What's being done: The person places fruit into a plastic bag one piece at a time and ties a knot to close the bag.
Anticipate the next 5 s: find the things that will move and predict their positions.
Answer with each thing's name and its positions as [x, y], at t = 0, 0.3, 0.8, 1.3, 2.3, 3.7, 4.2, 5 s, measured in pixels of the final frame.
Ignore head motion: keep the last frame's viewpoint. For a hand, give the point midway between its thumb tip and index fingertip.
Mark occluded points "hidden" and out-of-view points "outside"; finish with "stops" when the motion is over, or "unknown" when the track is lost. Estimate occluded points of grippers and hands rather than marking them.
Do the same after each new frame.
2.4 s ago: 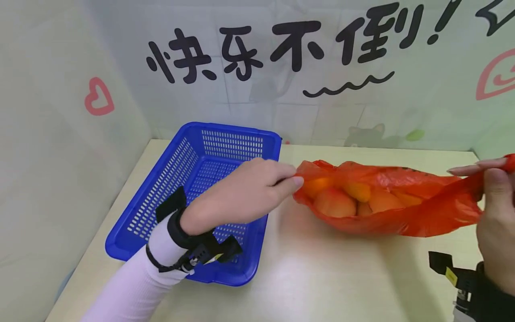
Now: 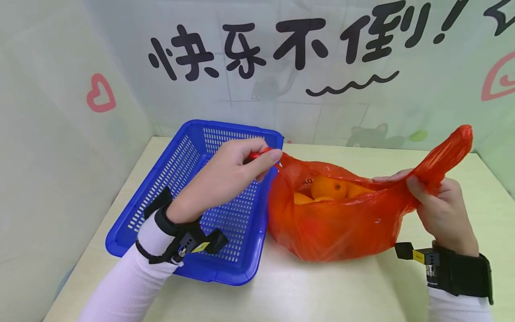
red plastic bag of fruit: [342, 213] [340, 213] [344, 216] [344, 220] [343, 239] [339, 239] stops
left hand: [267, 165] [281, 177] [309, 198] [300, 183] [317, 181] [352, 188] [343, 182] [337, 182]
right hand: [390, 177] [389, 176] [387, 177] [406, 179] [382, 193] [349, 194] [357, 195] [339, 189]

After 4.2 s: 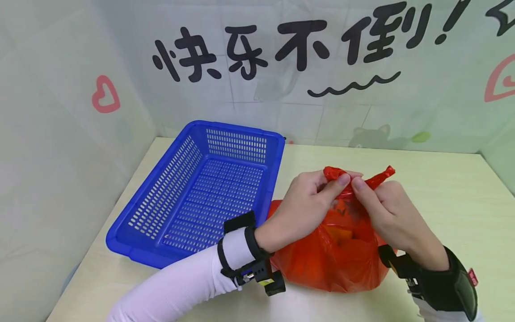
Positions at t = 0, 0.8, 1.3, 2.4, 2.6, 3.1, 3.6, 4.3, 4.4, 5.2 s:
left hand: [341, 185] [335, 186] [329, 181] [338, 195] [337, 196] [333, 201] [318, 185] [317, 180] [319, 181] [318, 174]
right hand: [356, 199] [338, 192] [344, 189] [347, 197] [340, 203] [338, 211] [337, 202] [334, 191] [335, 189] [330, 188]

